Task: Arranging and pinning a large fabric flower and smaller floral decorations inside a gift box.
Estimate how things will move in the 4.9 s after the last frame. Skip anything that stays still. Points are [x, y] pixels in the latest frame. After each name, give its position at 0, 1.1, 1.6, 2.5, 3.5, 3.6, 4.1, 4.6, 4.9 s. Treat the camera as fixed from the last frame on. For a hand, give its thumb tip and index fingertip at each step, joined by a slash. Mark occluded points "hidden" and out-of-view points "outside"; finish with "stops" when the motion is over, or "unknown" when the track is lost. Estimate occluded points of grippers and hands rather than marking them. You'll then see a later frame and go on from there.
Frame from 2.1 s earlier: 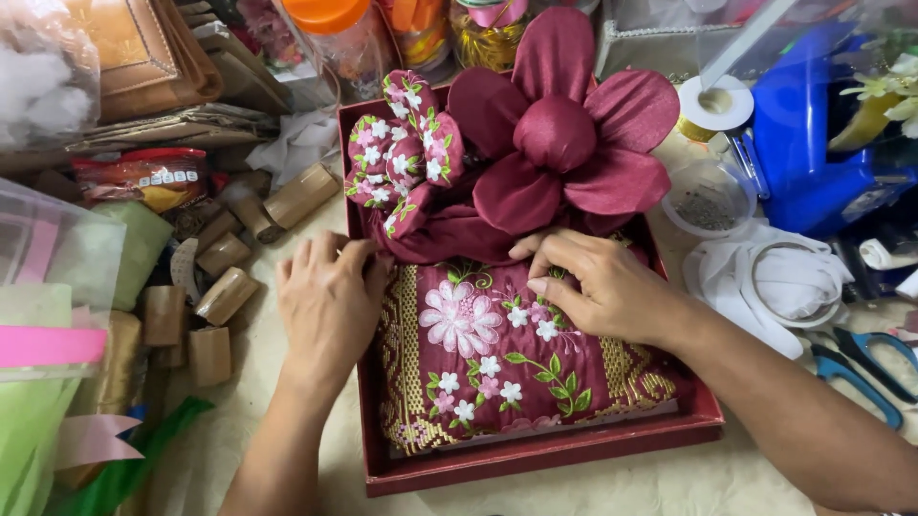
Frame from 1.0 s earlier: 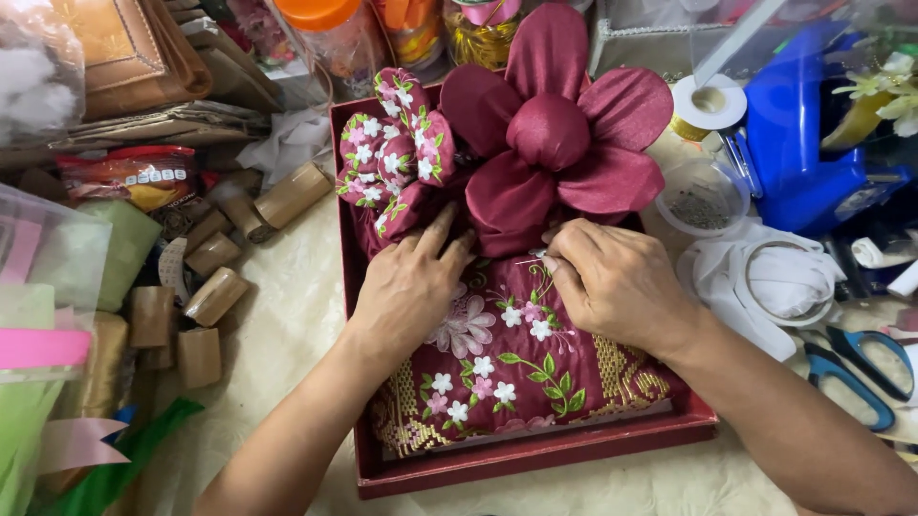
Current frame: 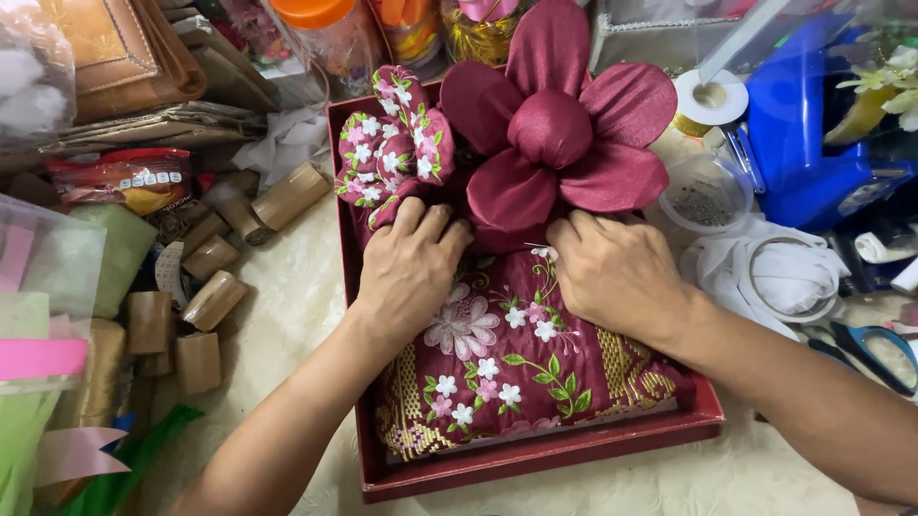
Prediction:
small straight pin: [536, 247] [516, 242] [509, 242] [496, 232] hidden hidden hidden hidden hidden
left hand: [462, 234]/[462, 229] [473, 239]/[464, 239] [469, 238]/[465, 239] [469, 237]/[472, 229] [466, 222]/[461, 205] [466, 223]/[456, 207] [473, 233]/[456, 220] [466, 229]/[461, 220] [460, 224]/[460, 208]
right hand: [563, 255]/[569, 252] [532, 254]/[552, 261] [525, 267]/[544, 277] [516, 254]/[513, 250] [511, 239]/[527, 250] [508, 244]/[520, 253] [500, 238]/[511, 250] [498, 226]/[516, 245] [493, 220]/[512, 239]

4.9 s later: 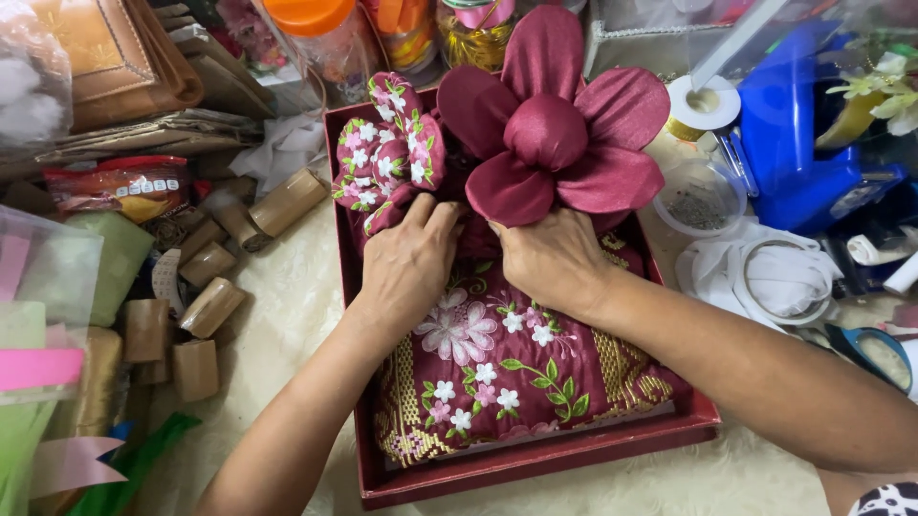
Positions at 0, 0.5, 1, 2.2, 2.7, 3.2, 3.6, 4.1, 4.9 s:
right hand: [490, 225]/[509, 245] [493, 220]/[502, 230] [492, 229]/[492, 233] [507, 253]/[501, 236] [499, 256]/[471, 220] [502, 255]/[482, 225] [502, 254]/[471, 221] [504, 256]/[474, 235] [501, 256]/[477, 235]

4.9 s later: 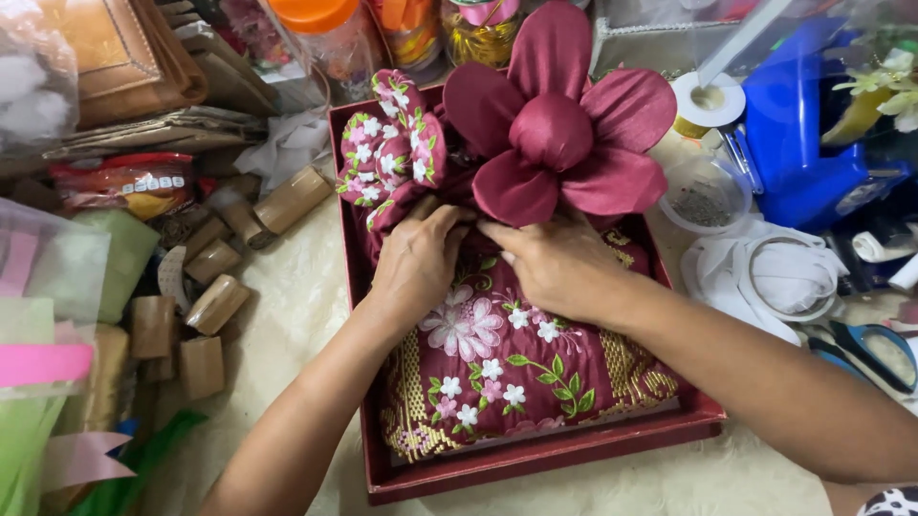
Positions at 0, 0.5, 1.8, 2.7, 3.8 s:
left hand: [463, 230]/[470, 217] [481, 276]/[484, 238] [468, 242]/[456, 233] [472, 241]/[465, 235] [477, 238]/[462, 235]
right hand: [508, 253]/[484, 232] [549, 264]/[518, 221] [492, 235]/[498, 230] [501, 242]/[494, 228] [502, 252]/[498, 240]

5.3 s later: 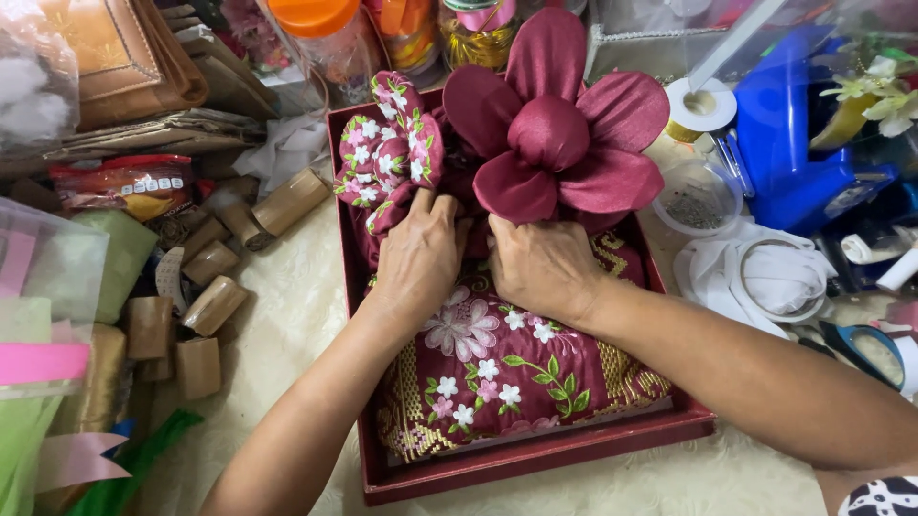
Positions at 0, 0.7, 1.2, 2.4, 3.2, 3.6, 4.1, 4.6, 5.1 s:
right hand: [502, 252]/[497, 234] [497, 249]/[495, 232] [493, 243]/[491, 232] [495, 230]/[501, 235] [497, 243]/[500, 242] [493, 240]/[495, 237] [501, 231]/[507, 236] [495, 222]/[506, 235] [490, 226]/[501, 233]

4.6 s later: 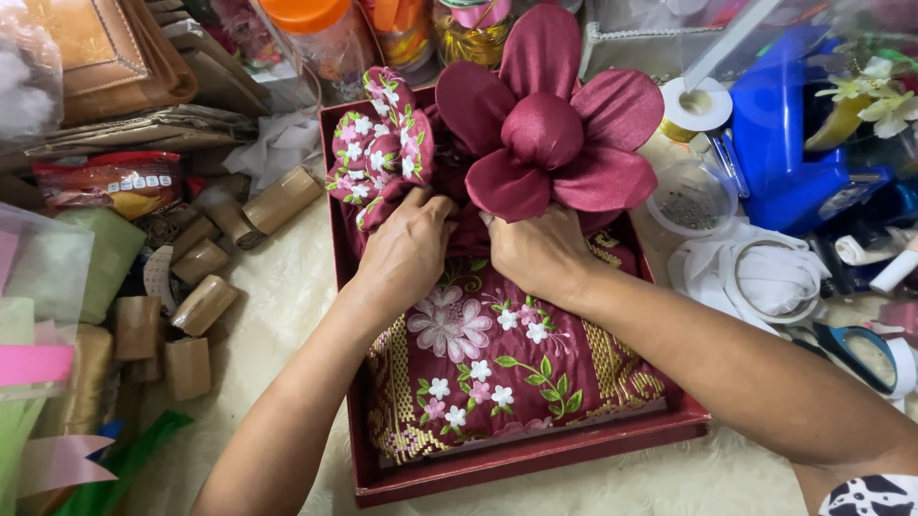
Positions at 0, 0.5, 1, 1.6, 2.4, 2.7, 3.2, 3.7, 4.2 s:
gathered maroon satin fabric: [468, 231] [466, 231] [466, 230] [464, 231] [440, 240] [430, 259] [443, 263] stops
left hand: [450, 228]/[452, 221] [452, 221]/[455, 223] [455, 220]/[457, 222] [452, 221]/[457, 222] [403, 279]/[410, 264] [406, 300]/[410, 279] [346, 328]/[346, 306] [444, 325]/[441, 283] [468, 289]/[445, 232]
right hand: [487, 222]/[498, 235] [483, 226]/[493, 234] [487, 235]/[503, 245] [491, 255]/[482, 248] [468, 261]/[460, 226] [483, 267]/[467, 231] [455, 303]/[432, 242] [589, 283]/[590, 231] [560, 256]/[555, 216]

